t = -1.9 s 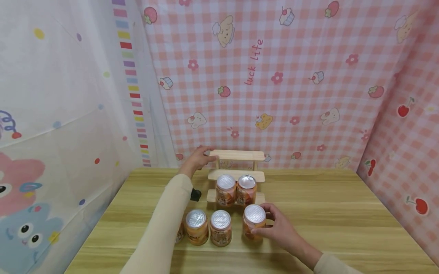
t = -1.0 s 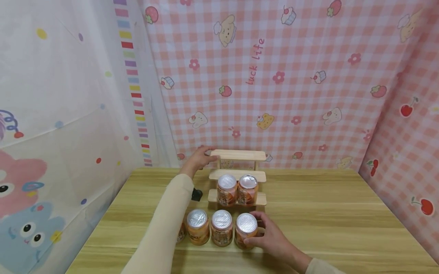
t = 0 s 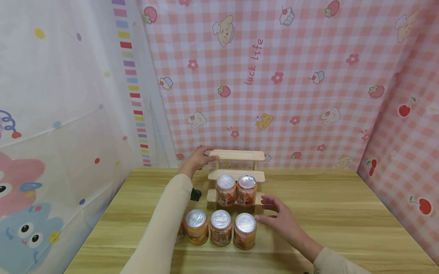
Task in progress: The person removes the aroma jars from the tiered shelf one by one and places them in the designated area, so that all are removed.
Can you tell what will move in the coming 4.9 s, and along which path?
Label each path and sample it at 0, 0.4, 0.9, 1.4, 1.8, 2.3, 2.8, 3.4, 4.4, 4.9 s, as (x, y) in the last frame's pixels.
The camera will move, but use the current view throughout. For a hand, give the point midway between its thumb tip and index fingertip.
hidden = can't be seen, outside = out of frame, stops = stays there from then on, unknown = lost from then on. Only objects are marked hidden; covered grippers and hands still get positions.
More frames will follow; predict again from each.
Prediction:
orange aroma jar with shiny foil top: (246, 190) (246, 190) (246, 190) (246, 190) (246, 190) (252, 189) (264, 192) (271, 209) (271, 227) (271, 228)
right hand: (255, 202) (258, 187) (251, 183) (245, 183) (245, 184) (251, 183) (261, 185) (269, 201) (269, 217) unknown

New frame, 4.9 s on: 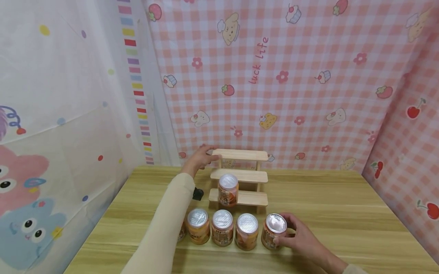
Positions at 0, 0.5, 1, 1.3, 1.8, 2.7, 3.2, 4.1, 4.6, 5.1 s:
orange aroma jar with pale foil top: (228, 190) (228, 190) (228, 190) (228, 190) (228, 190) (228, 190) (229, 190) (241, 176) (259, 171) (282, 175)

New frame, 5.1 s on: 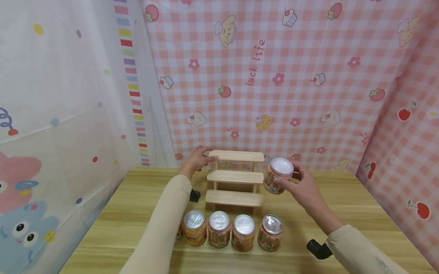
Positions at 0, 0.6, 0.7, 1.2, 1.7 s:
orange aroma jar with pale foil top: (278, 176) (295, 193) (296, 196) (300, 214) (299, 229)
right hand: (276, 169) (292, 186) (294, 188) (297, 206) (296, 218)

